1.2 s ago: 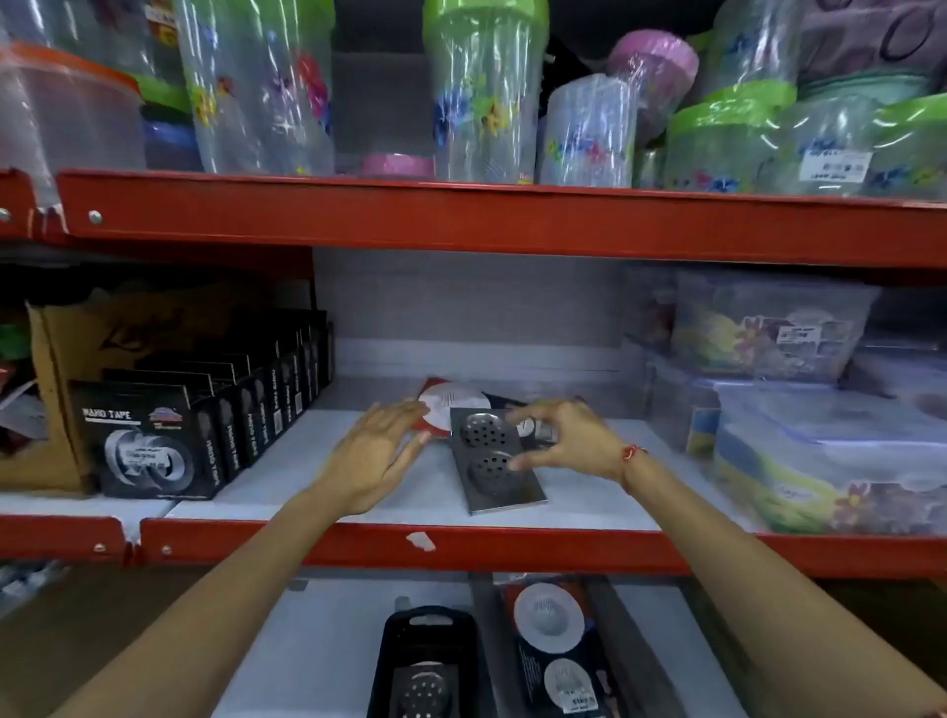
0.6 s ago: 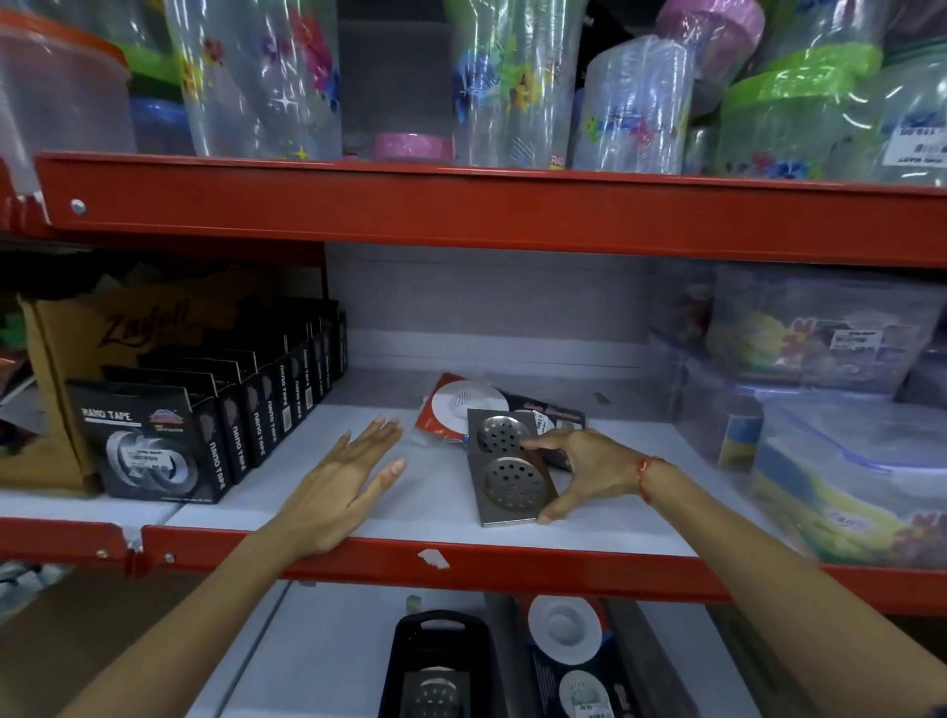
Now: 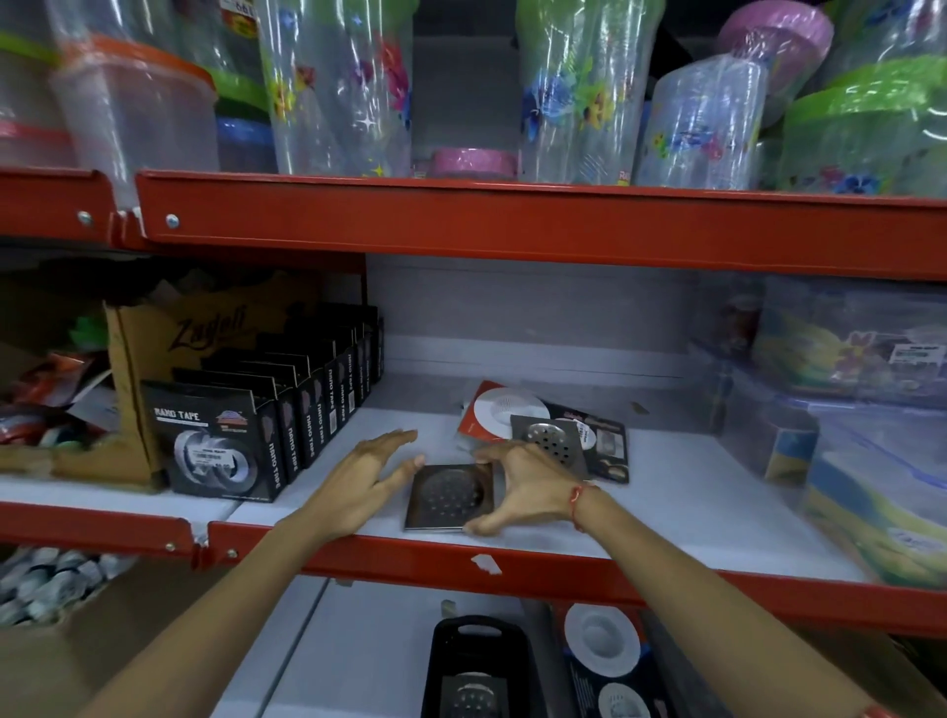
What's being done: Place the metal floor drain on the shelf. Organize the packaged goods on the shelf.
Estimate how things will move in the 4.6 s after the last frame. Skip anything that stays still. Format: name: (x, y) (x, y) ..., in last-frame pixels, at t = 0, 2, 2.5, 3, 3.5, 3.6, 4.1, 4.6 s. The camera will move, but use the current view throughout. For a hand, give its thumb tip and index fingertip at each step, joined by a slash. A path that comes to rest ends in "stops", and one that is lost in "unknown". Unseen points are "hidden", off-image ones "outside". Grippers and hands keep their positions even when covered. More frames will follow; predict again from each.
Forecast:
square metal floor drain: (547, 441) (453, 497) (466, 497) stops
packaged white sink strainers: (545, 425) (545, 425) (559, 424) (579, 427) (639, 431) (668, 438) (755, 486) (780, 486)
packaged white sink strainers: hidden hidden (629, 412) (629, 412) (629, 412) (629, 412) (629, 412) (591, 434)
left hand: (423, 462)/(419, 431) (440, 492)/(427, 441) (497, 438)/(483, 439) (522, 426)/(509, 433) (561, 431)/(556, 427) (579, 435)/(576, 430) (612, 471)/(595, 474) (503, 429)/(494, 410)
right hand: (559, 501)/(575, 519) (500, 483)/(502, 469) (594, 421)/(592, 412) (594, 429)/(609, 442) (649, 431)/(655, 430) (677, 442)/(679, 453) (747, 487)/(757, 491) (629, 413)/(614, 427)

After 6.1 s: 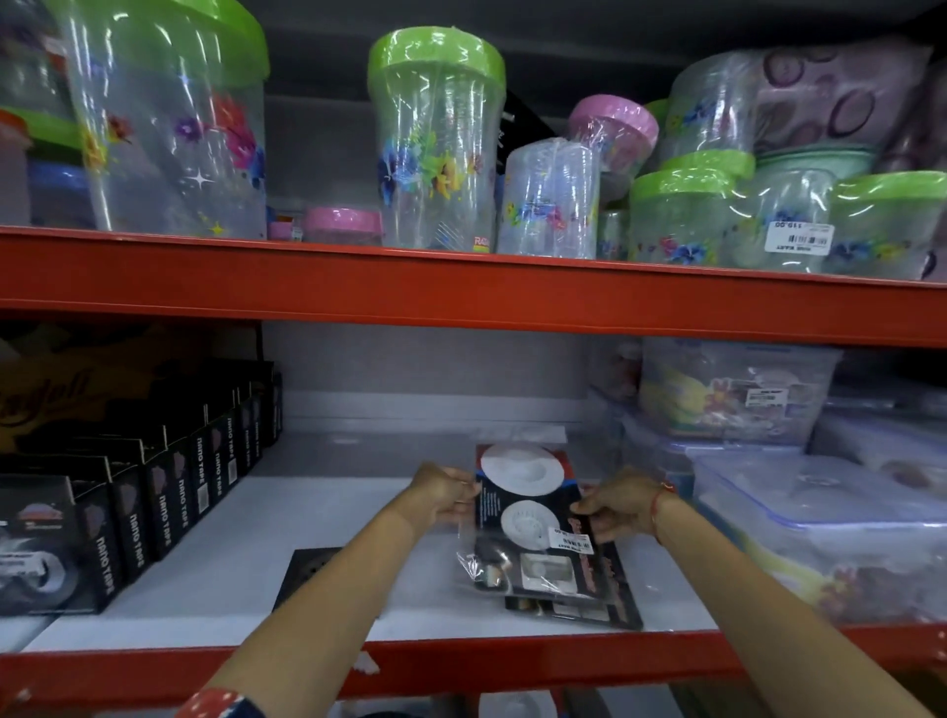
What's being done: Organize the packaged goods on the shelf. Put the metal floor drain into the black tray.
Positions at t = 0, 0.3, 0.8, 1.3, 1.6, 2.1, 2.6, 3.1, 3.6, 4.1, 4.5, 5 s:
square metal floor drain: (308, 573) (308, 573) (308, 573) (308, 573) (308, 573) (308, 573) (320, 582) (298, 701) outside outside outside outside
packaged white sink strainers: (531, 521) (562, 539) stops
left hand: (482, 493)/(474, 484) (503, 513)/(508, 507) (514, 515)/(500, 505) (484, 509)/(481, 510) (388, 524)/(397, 524) (264, 593)/(271, 552) (254, 606)/(267, 570) (250, 613)/(255, 577) (242, 626)/(257, 581) (238, 619)/(267, 572) stops
right hand: (576, 518)/(578, 509) (601, 534)/(613, 519) (596, 526)/(601, 518) (597, 492)/(597, 501) (519, 497)/(515, 491) (354, 596)/(375, 545) (330, 617)/(362, 543) outside/(352, 618) outside outside outside outside

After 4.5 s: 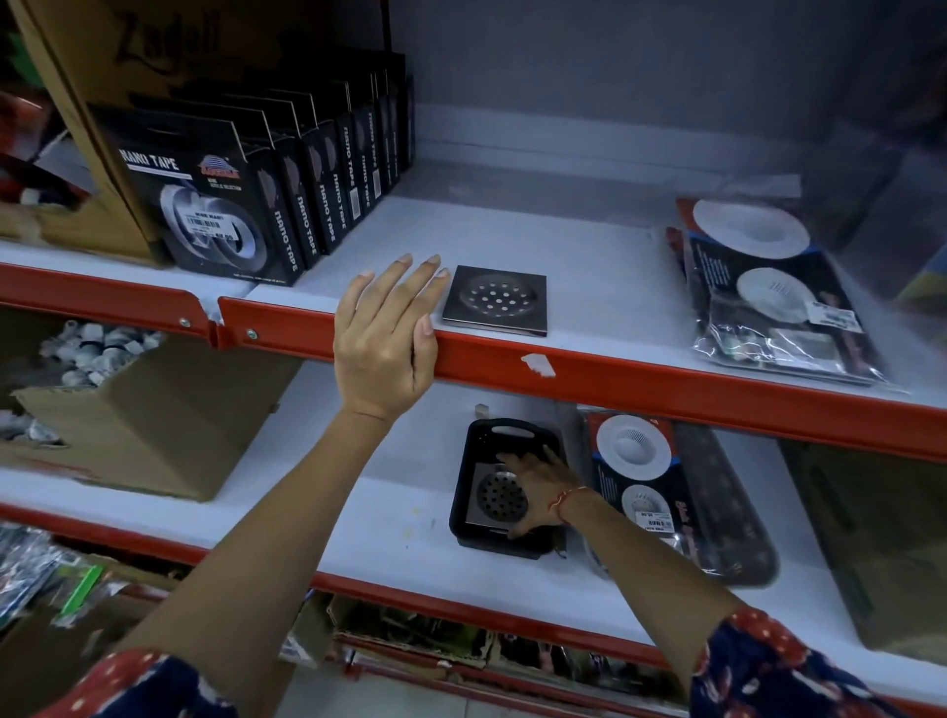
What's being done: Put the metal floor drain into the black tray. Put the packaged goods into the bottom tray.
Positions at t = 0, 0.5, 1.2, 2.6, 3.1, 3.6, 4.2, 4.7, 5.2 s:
square metal floor drain: (497, 299) (497, 299) (497, 299) (507, 494) (506, 476) (494, 493) (497, 495) stops
square metal floor drain: (500, 497) (501, 497) (501, 540) (501, 540) hidden hidden hidden hidden hidden
left hand: (418, 305)/(440, 267) (417, 304)/(436, 263) (418, 311)/(422, 268) (419, 311)/(416, 269) (417, 310)/(422, 256) (420, 314)/(425, 251) (419, 311)/(427, 257) (476, 290)/(480, 265) (641, 265)/(646, 263)
right hand: (509, 538)/(499, 452) (502, 522)/(497, 440) (519, 338)/(507, 321) (502, 566)/(510, 419) (509, 518)/(532, 481) (499, 534)/(492, 445) (494, 517)/(499, 434) (572, 458)/(566, 435) (877, 267)/(860, 270)

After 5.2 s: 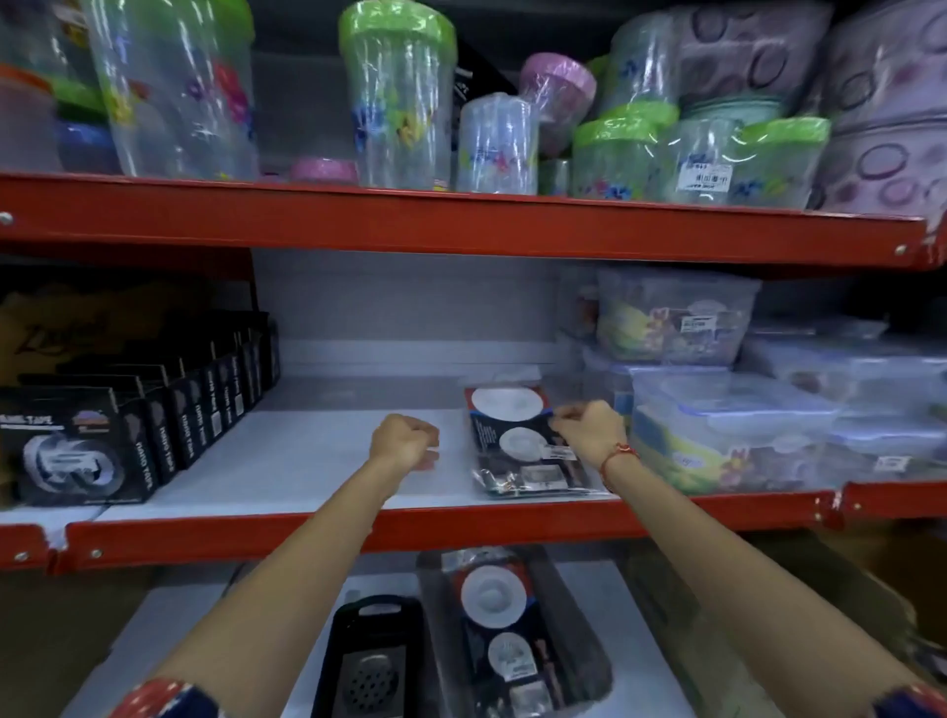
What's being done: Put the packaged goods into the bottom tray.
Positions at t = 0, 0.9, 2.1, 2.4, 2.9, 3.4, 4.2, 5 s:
packaged white sink strainers: hidden hidden (521, 448) (521, 448) (521, 448) (521, 448) (548, 458) outside
packaged white sink strainers: (519, 438) (530, 494) (531, 637) (519, 632) stops
left hand: (428, 439)/(435, 437) (479, 488)/(470, 478) (489, 653)/(475, 642) (473, 653)/(461, 641) (491, 633)/(494, 624) (485, 448)/(491, 448) (491, 446)/(489, 437) outside
right hand: (554, 420)/(552, 423) (586, 491)/(587, 469) (581, 638)/(564, 620) (559, 617)/(548, 605) (552, 617)/(536, 600) (581, 452)/(570, 450) (599, 457)/(600, 451) outside

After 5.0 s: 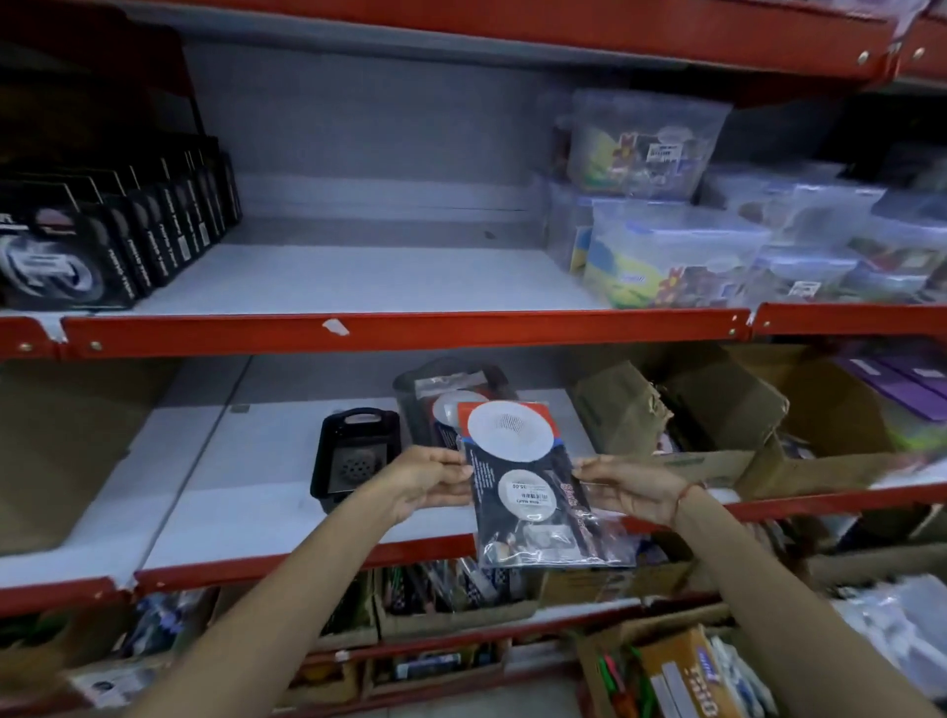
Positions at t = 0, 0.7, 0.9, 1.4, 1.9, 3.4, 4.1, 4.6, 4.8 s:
packaged white sink strainers: (528, 486) (476, 433) stops
left hand: (471, 478)/(473, 468) (442, 417)/(436, 422) (438, 402)/(440, 427) (439, 414)/(440, 435) (391, 424)/(402, 429) (330, 396)/(346, 441) (307, 445)/(354, 468) (340, 434)/(365, 456) (358, 460)/(365, 467)
right hand: (575, 477)/(568, 470) (515, 413)/(509, 423) (502, 413)/(499, 429) (508, 422)/(509, 425) (471, 409)/(460, 400) (380, 415)/(367, 424) (369, 426)/(374, 428) (371, 411)/(369, 427) (397, 407)/(388, 410)

